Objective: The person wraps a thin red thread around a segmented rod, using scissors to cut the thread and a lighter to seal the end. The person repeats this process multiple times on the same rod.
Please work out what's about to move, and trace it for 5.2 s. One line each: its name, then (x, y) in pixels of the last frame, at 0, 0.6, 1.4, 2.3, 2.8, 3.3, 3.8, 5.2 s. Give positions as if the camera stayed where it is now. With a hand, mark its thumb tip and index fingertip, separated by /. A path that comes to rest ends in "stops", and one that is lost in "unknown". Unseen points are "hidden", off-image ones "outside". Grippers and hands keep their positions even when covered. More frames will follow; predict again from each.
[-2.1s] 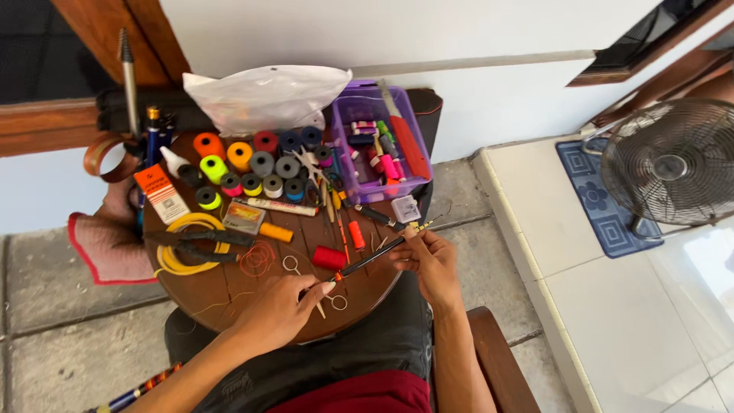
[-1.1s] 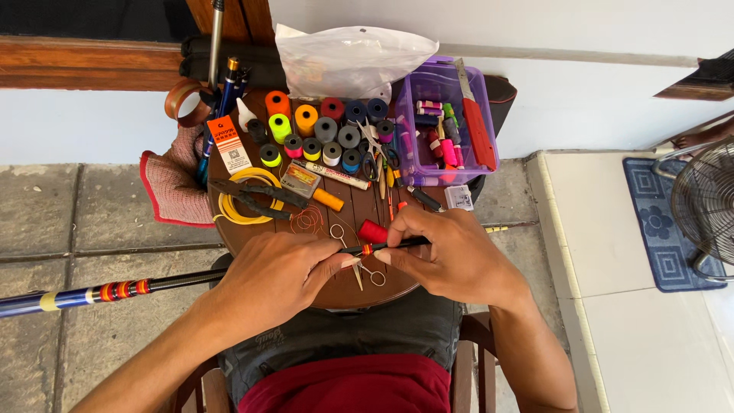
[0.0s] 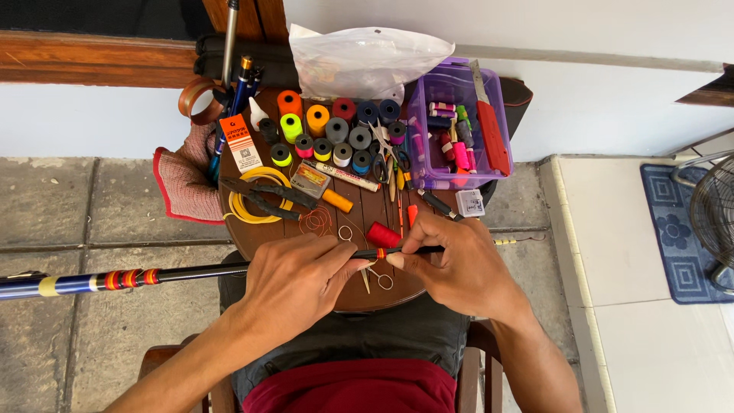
segmented black and blue fishing rod: (247, 267) (248, 265) (246, 271) (255, 281) (254, 275) (257, 278) (254, 273) (261, 271)
left hand: (366, 261)/(339, 267) (364, 267)/(351, 258) (358, 268)/(343, 267) (363, 279)/(356, 263) (359, 271)/(353, 263) (355, 274)/(349, 267) (351, 268)/(349, 265) (359, 268)/(362, 254)
right hand: (390, 255)/(408, 259) (391, 260)/(407, 257) (386, 263)/(402, 264) (387, 272)/(402, 273) stops

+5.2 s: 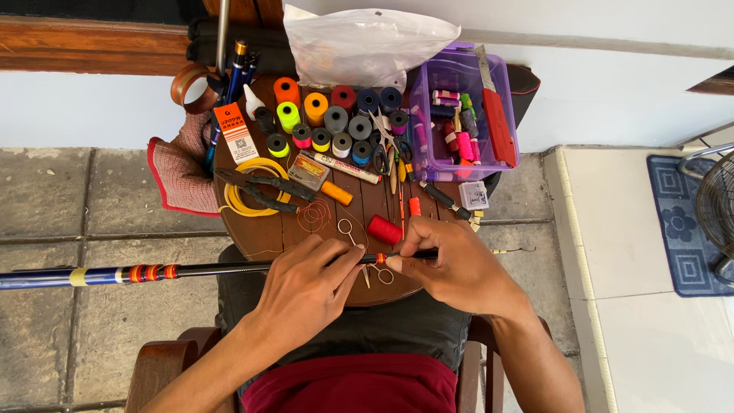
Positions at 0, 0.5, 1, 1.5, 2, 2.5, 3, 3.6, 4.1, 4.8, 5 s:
segmented black and blue fishing rod: (255, 267) (254, 275) (287, 295) (370, 282) (407, 249) (382, 283) (357, 303) (359, 298) (359, 298) (353, 306) (342, 304)
left hand: (359, 263)/(361, 249) (363, 269)/(355, 257) (369, 279)/(345, 277) (390, 277)/(387, 293) (429, 234)/(432, 257) (397, 270)/(406, 282) (355, 279)/(378, 295) (376, 296)/(367, 307) (368, 293)/(371, 295) (363, 294)/(356, 287) (356, 291)/(326, 249)
right hand: (387, 263)/(405, 265) (385, 266)/(402, 267) (384, 235)/(398, 243) (407, 186)/(420, 201) (512, 151)/(480, 159) (410, 210)/(402, 220) (381, 258)/(354, 252) (380, 263)/(355, 264) (377, 264)/(353, 266) (367, 265)/(347, 266) (423, 249)/(431, 211)

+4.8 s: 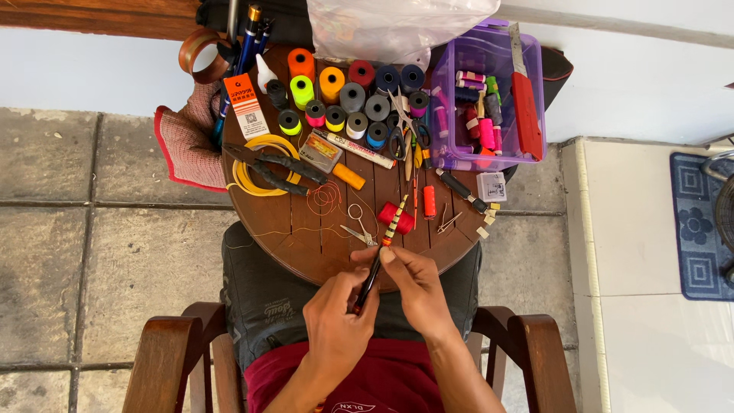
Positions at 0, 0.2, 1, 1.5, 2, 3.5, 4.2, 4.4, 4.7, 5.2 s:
segmented black and blue fishing rod: (362, 296) (352, 294) (341, 299) (345, 300) (349, 302) (343, 313) (338, 313) stops
left hand: (373, 283)/(367, 276) (366, 281)/(338, 236) (363, 280)/(361, 261) (367, 283)/(367, 268) (369, 287)/(372, 278) (355, 271)/(363, 286) (358, 275)/(352, 271) (349, 273)/(358, 277) (350, 276)/(361, 272) (351, 276)/(363, 264)
right hand: (380, 255)/(359, 253) (440, 243)/(450, 202) (424, 233)/(423, 194) (396, 230)/(385, 210) (371, 247)/(368, 256) (368, 267)/(367, 275) (379, 286)/(376, 278) (376, 279)/(380, 271) (374, 270)/(377, 263) (369, 263)/(369, 255)

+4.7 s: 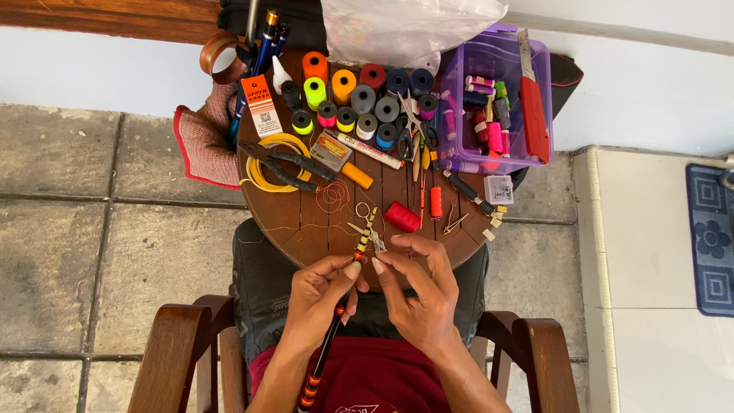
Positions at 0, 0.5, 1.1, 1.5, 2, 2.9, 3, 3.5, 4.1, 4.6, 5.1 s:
segmented black and blue fishing rod: (341, 307) (340, 308) (339, 306) (339, 306) (336, 306) (319, 309) (319, 308) (323, 309) (326, 311) (310, 309) (308, 309)
left hand: (355, 268)/(367, 265) (356, 268)/(368, 258) (355, 265)/(369, 256) (355, 266)/(362, 240) (352, 268)/(358, 233) (349, 259)/(338, 273) (352, 262)/(338, 276) (354, 266)/(350, 265) (349, 259)/(351, 270) (341, 267)/(336, 276) (329, 261)/(325, 264)
right hand: (378, 261)/(381, 254) (374, 255)/(374, 246) (382, 264)/(364, 250) (385, 260)/(369, 245) (381, 261)/(367, 245) (395, 232)/(394, 226) (405, 228)/(404, 221) (453, 212)/(461, 211) (449, 212)/(457, 217) (304, 187)/(310, 163) (298, 173)/(310, 161)

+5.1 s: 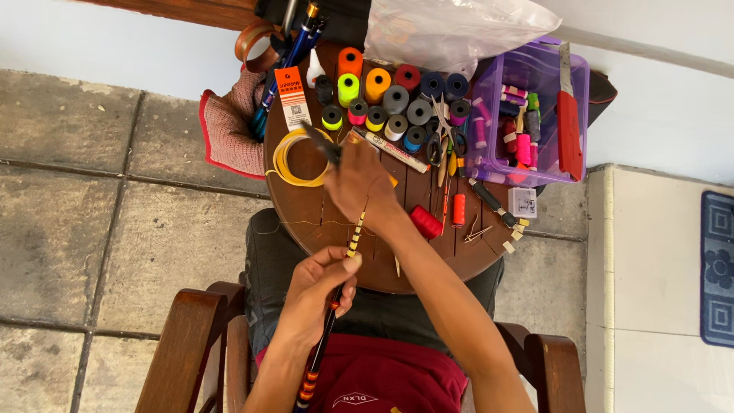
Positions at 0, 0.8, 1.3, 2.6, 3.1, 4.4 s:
segmented black and blue fishing rod: (334, 307) (352, 311) (348, 316) (349, 321) (349, 321) (318, 312)
black-handled pliers: (330, 151) (438, 270) (424, 286) (415, 302) (418, 302) (428, 292)
left hand: (358, 261)/(353, 264) (384, 273)/(371, 250) (382, 274)/(370, 250) (387, 292)/(391, 258) (390, 292)/(394, 258) (330, 253)/(342, 258)
right hand: (330, 169)/(341, 158) (429, 281)/(442, 286) (414, 293)/(443, 315) (409, 311)/(430, 323) (410, 312)/(436, 324) (416, 300)/(443, 317)

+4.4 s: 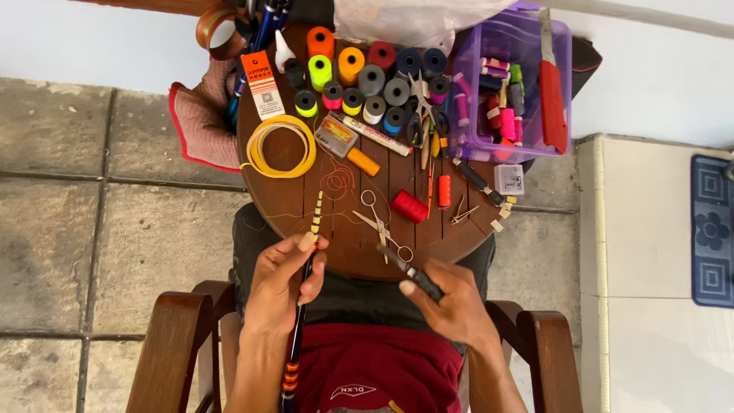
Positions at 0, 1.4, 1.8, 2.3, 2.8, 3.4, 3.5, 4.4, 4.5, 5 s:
segmented black and blue fishing rod: (302, 304) (332, 297) (337, 298) (340, 296) (343, 289) (341, 289) (341, 288) (337, 288) (338, 287) (343, 286)
black-handled pliers: (415, 275) (309, 146) stops
left hand: (311, 242)/(325, 246) (349, 256)/(358, 260) (361, 262)/(363, 258) (362, 259)/(362, 255) (361, 255)/(365, 242) (363, 253)/(352, 220) (364, 256)/(351, 220) (342, 240)/(353, 248) (343, 239)/(353, 251) (349, 239)/(356, 243)
right hand: (403, 285)/(432, 300) (429, 189)/(425, 187) (453, 214)/(447, 221) (448, 233)/(446, 241) (451, 237)/(447, 244) (414, 240)/(414, 244) (401, 244)/(403, 241) (425, 165)/(426, 172) (422, 171)/(424, 177) (481, 203)/(476, 209)

